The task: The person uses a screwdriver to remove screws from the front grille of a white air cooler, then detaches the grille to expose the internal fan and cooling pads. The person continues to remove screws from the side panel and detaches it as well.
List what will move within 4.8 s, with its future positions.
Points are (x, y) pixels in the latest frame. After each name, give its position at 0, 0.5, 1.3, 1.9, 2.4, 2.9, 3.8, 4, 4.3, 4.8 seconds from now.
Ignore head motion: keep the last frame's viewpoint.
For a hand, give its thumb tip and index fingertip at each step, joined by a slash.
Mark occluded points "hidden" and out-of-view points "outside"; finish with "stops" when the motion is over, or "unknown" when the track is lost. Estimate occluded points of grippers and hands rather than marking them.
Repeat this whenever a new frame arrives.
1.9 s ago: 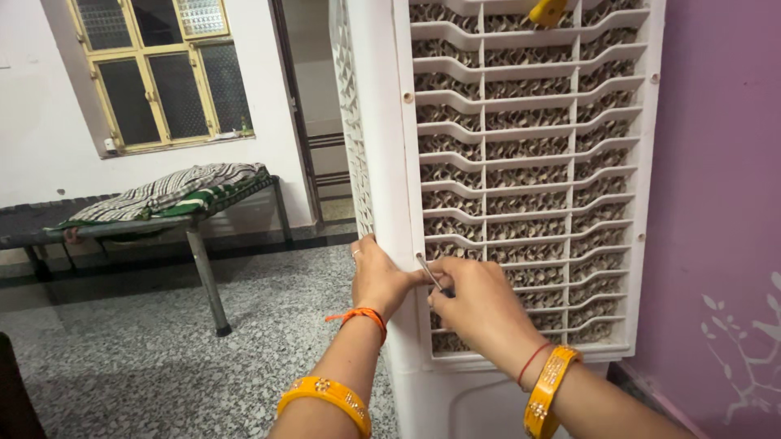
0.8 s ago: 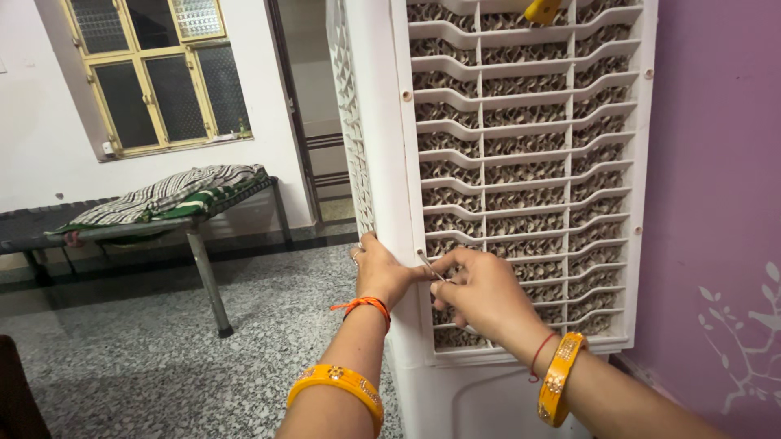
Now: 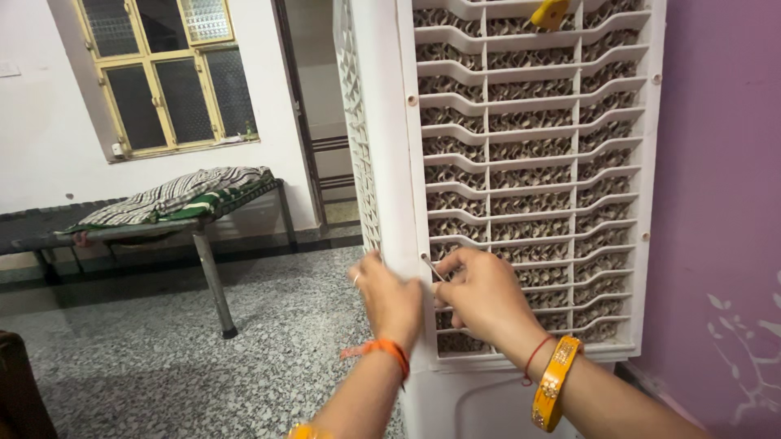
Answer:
black-handled screwdriver: (441, 277) (460, 313) (440, 291) (432, 277) (457, 273) (456, 272) (457, 282) (459, 290) (459, 264) hidden
left hand: (416, 281)/(379, 258) (436, 263)/(441, 274) (429, 271)/(385, 228) (431, 272)/(386, 228) (435, 274)/(389, 229) (438, 276)/(384, 221) (438, 282)/(386, 225) (439, 282)/(387, 227) (442, 283)/(392, 226) (436, 282)/(386, 233)
right hand: (437, 288)/(438, 274) (440, 287)/(449, 285) (443, 279)/(425, 289) (441, 294)/(450, 304) (469, 291)/(463, 272) (473, 292)/(465, 272) (462, 280)/(461, 304) (461, 280)/(458, 304) (472, 275)/(479, 273) (470, 250)/(460, 246)

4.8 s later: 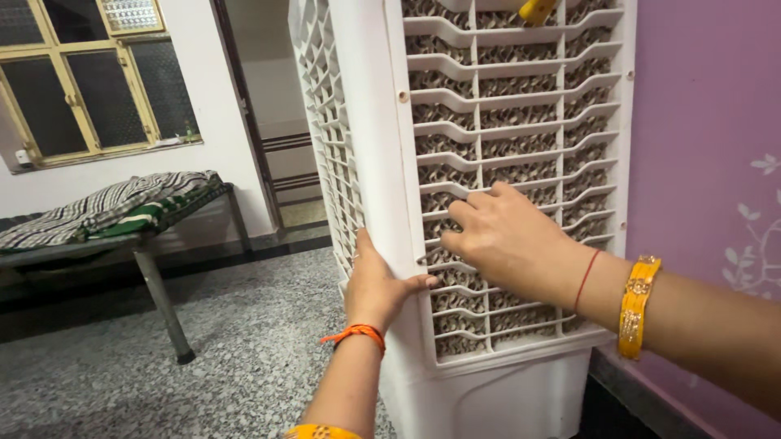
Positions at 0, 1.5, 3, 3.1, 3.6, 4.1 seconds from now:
black-handled screwdriver: hidden hidden (425, 292) (425, 292) (442, 300) (439, 289)
left hand: (435, 284)/(377, 236) (428, 291)/(376, 248) (416, 305)/(370, 258) (414, 306)/(370, 257) (422, 311)/(397, 303) (452, 312)/(418, 297)
right hand: (476, 250)/(464, 246) (395, 241)/(395, 235) (454, 281)/(445, 272) (459, 282)/(449, 272) (466, 295)/(458, 275) (459, 281)/(451, 264)

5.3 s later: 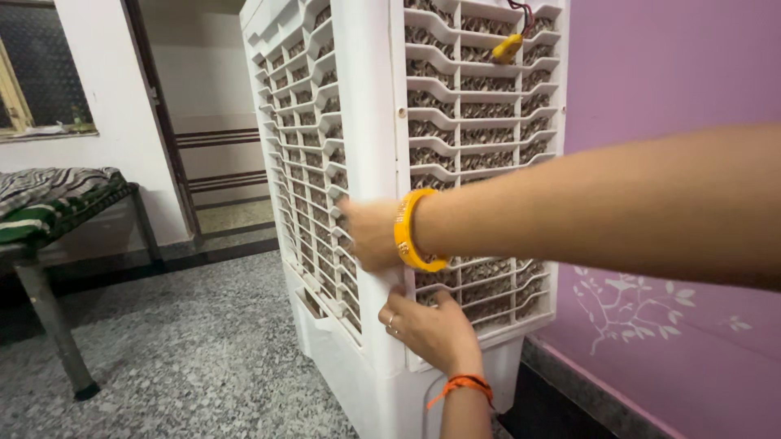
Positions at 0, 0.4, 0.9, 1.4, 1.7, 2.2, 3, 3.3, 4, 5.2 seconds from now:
black-handled screwdriver: hidden (407, 262) (408, 279) hidden hidden hidden (335, 272) (337, 264) (387, 219) (448, 282)
left hand: (441, 292)/(405, 292) (437, 294)/(409, 291) (439, 298)/(409, 295) (435, 300)/(407, 293) (436, 293)/(406, 291) (411, 271)/(359, 267) (417, 282)/(381, 265) (425, 275)/(375, 259) (417, 285)/(382, 267) (411, 280)/(403, 272)
right hand: (390, 263)/(397, 255) (407, 239)/(403, 228) (384, 256)/(390, 248) (381, 261)/(386, 253) (383, 270)/(390, 261) (378, 279)/(370, 265) (339, 297)/(359, 267) (334, 288)/(356, 261) (383, 235)/(393, 234) (437, 282)/(433, 267)

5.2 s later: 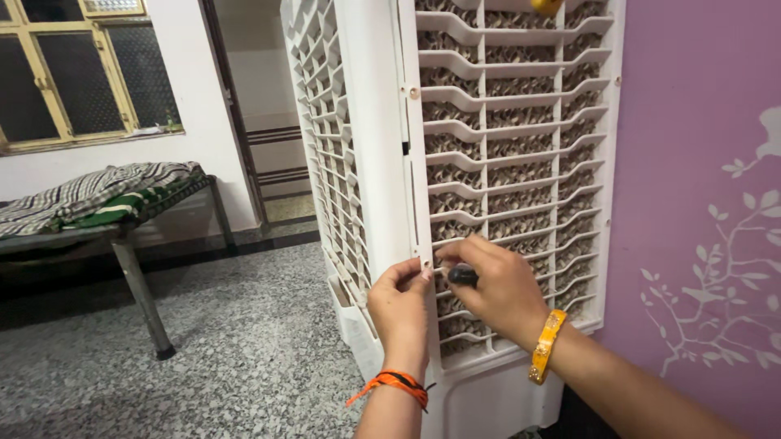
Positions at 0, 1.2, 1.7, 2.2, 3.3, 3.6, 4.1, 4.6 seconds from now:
black-handled screwdriver: (461, 277) outside outside outside outside (85, 159) (544, 104) hidden
white grille panel with cooling pad: (517, 165) (517, 165) (517, 165) (517, 165) (517, 165) (517, 165) (548, 119) (550, 123)
left hand: (429, 273)/(422, 266) outside outside outside outside outside (486, 122)/(496, 110) (485, 123)/(490, 117)
right hand: (450, 277)/(446, 260) outside outside outside outside (34, 159)/(68, 153) (541, 118)/(530, 101) (542, 131)/(529, 118)

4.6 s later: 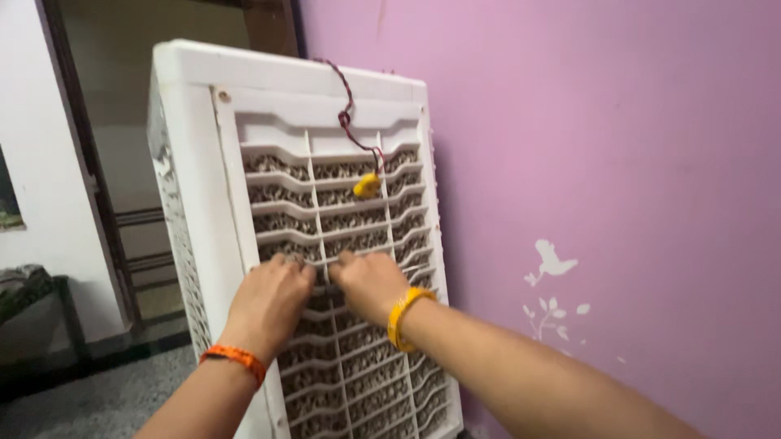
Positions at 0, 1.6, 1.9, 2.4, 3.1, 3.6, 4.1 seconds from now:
black-handled screwdriver: hidden hidden hidden (464, 269) (523, 244) (527, 259) (468, 275)
white grille panel with cooling pad: (350, 287) (427, 317) (444, 366) (459, 391) (496, 356) (509, 365) (522, 391)
white hose with red tape: hidden (306, 331) (306, 331) (306, 331) (306, 331) (382, 336) (388, 338)
left hand: (294, 288)/(301, 280) (372, 391)/(368, 381) outside/(424, 427) outside (559, 415)/(498, 340) (467, 296)/(454, 286) (479, 289)/(473, 296)
right hand: (352, 285)/(341, 274) (432, 329)/(440, 323) (429, 287)/(436, 307) (444, 302)/(478, 268) (503, 278)/(508, 243) (525, 286)/(538, 270) (481, 288)/(471, 280)

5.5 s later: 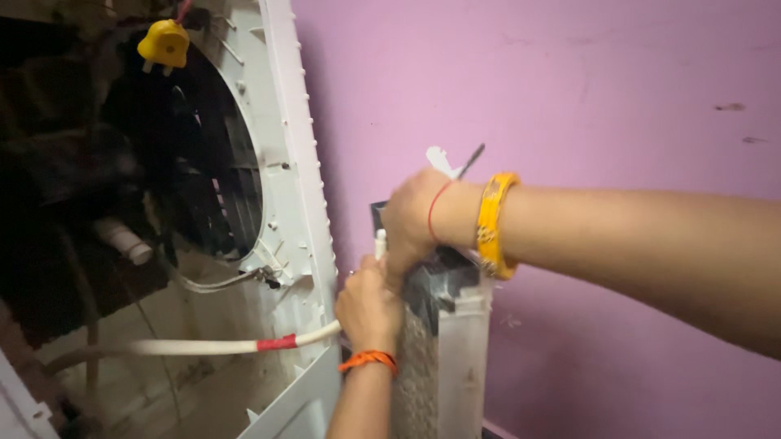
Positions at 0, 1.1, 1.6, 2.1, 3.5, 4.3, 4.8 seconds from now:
black-handled screwdriver: (466, 167) (429, 203) (445, 243) (446, 220) (463, 240) (394, 225) (443, 219)
white grille panel with cooling pad: (439, 341) (440, 403) (425, 366) (431, 354) (427, 336) (426, 314) (445, 301)
white hose with red tape: (250, 346) (227, 383) (217, 374) (233, 355) (236, 368) (239, 327) hidden
left hand: (382, 256)/(371, 271) (385, 270)/(379, 286) (374, 269)/(373, 273) (377, 259)/(375, 268) (376, 264)/(370, 272) (388, 253)/(377, 267) (397, 290)/(378, 274)
right hand: (397, 293)/(418, 245) (372, 247)/(380, 244) (365, 234)/(378, 234) (363, 228)/(382, 221) (382, 253)/(393, 242) (404, 226)/(406, 222) (451, 218)/(447, 213)

